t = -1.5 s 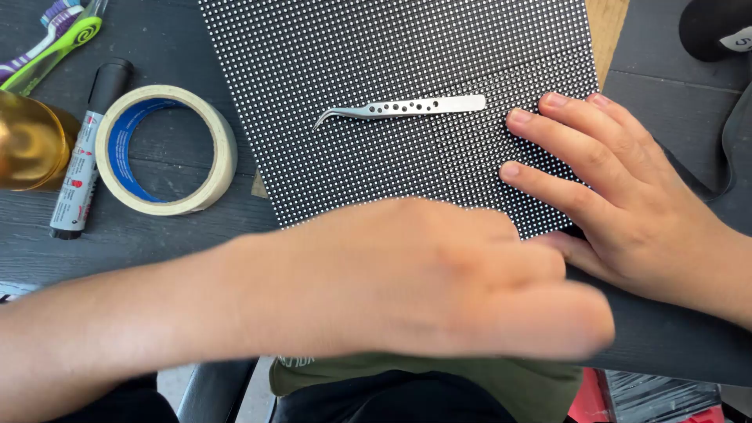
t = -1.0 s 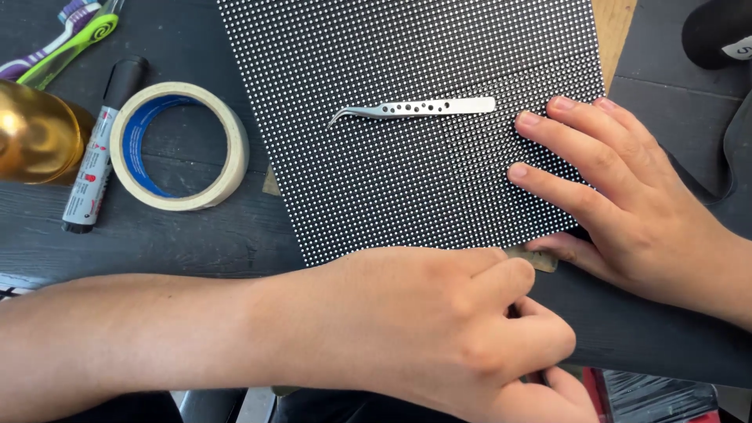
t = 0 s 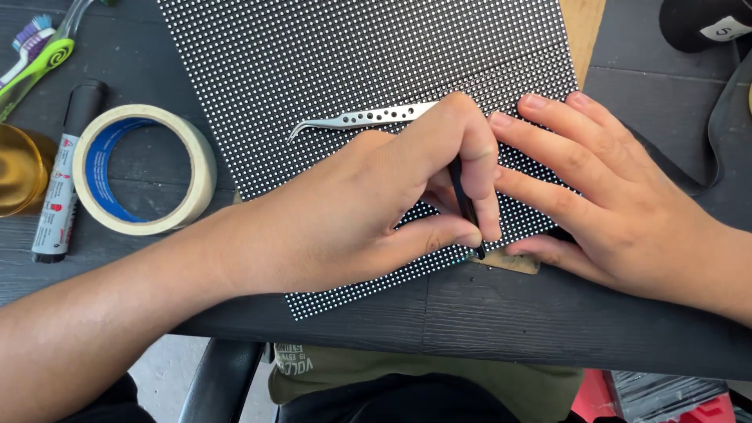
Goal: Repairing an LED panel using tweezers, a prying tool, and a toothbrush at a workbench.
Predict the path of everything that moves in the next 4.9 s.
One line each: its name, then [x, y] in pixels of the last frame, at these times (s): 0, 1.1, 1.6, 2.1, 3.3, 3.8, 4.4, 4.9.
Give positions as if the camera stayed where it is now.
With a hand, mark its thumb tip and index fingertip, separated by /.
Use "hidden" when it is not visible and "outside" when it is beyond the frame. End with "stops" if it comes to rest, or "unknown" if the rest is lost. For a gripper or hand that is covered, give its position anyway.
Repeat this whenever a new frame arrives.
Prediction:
silver curved tweezers with holes: [374, 116] [374, 116] [374, 116] [374, 116] [456, 60] [462, 201] [430, 256] [409, 206]
black curved tweezers: [464, 200] hidden hidden outside hidden [299, 83] stops
left hand: [478, 231]/[472, 192] [496, 332]/[504, 397] [477, 269]/[508, 238] [382, 2]/outside [448, 103]/[454, 67] [496, 242]/[495, 208] [462, 254]/[470, 239] [423, 215]/[431, 206]

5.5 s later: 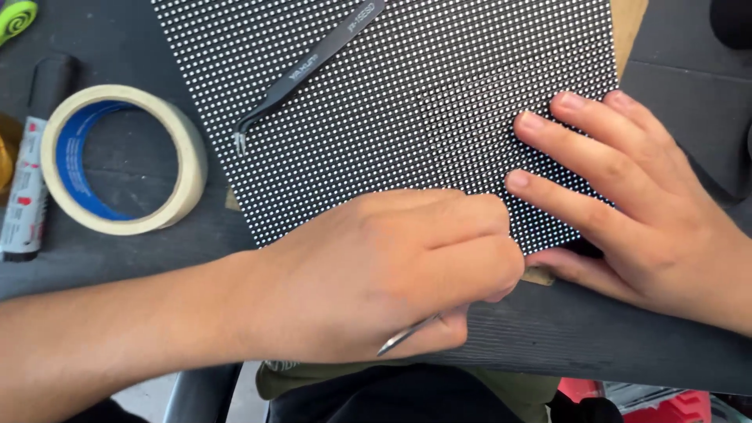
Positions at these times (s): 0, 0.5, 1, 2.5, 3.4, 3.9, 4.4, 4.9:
silver curved tweezers with holes: [417, 328] [401, 335] [402, 332] [408, 337] [405, 341] [402, 347] stops
left hand: [467, 299]/[479, 295] [456, 300]/[479, 286] [460, 293]/[483, 290] [451, 301]/[470, 294] [446, 295]/[467, 295] [466, 276]/[478, 299] [441, 299]/[472, 296] [461, 283]/[475, 297]

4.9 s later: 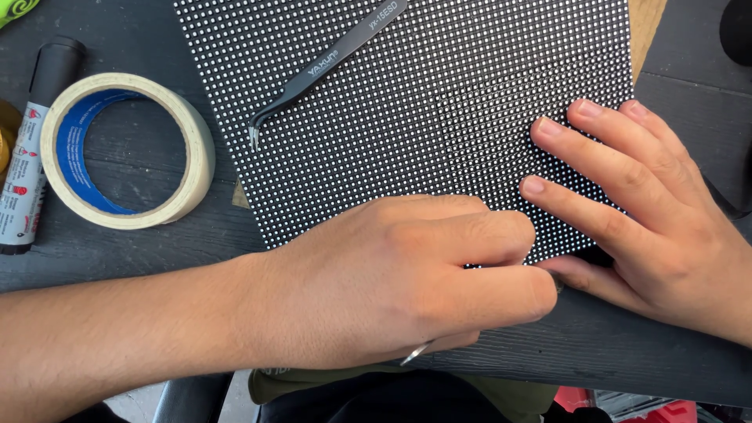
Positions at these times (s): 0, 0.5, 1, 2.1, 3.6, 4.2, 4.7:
silver curved tweezers with holes: [417, 352] [416, 353] [416, 349] [416, 351] [399, 352] [593, 319] [491, 320]
black LED panel: [410, 71] [410, 71] [410, 71] [410, 71] [410, 71] [410, 71] [426, 69]
left hand: [483, 289]/[502, 304] [469, 309]/[504, 301] [461, 313]/[501, 301] [466, 302]/[500, 305] [471, 299]/[512, 312] [587, 360]/[557, 352] [552, 296]/[524, 315]
right hand: [545, 267]/[531, 184] [544, 265]/[531, 186] [543, 267]/[530, 184] [543, 266]/[532, 185] [547, 266]/[536, 183] [582, 308]/[551, 270] [634, 216]/[631, 192]

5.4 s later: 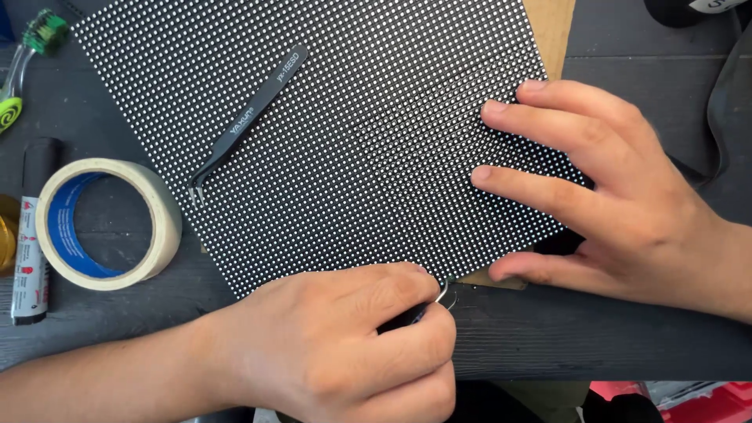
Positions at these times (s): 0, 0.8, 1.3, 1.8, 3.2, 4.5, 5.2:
silver curved tweezers with holes: [417, 318] [427, 313] [437, 303] [435, 302] [442, 296] stops
left hand: [454, 356]/[418, 355] [461, 353]/[427, 351] [455, 341]/[423, 353] [450, 333]/[421, 352] [448, 329]/[418, 355] stops

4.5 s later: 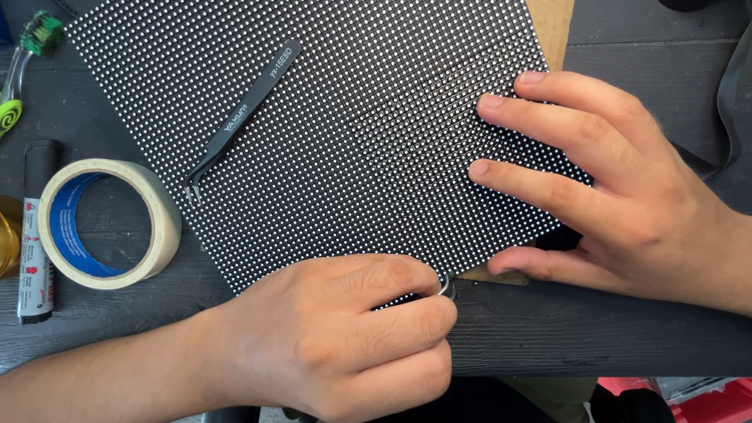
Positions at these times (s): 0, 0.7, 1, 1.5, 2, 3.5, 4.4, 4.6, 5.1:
silver curved tweezers with holes: [439, 291] [442, 289] [442, 289] [442, 290] [441, 291] [314, 411] stops
left hand: [441, 322]/[410, 350] [440, 324]/[416, 346] [440, 321]/[413, 349] [438, 320]/[410, 349] [439, 322]/[410, 350] [440, 315]/[412, 341] [426, 314]/[419, 314] [425, 311]/[413, 319] [423, 300]/[395, 336]

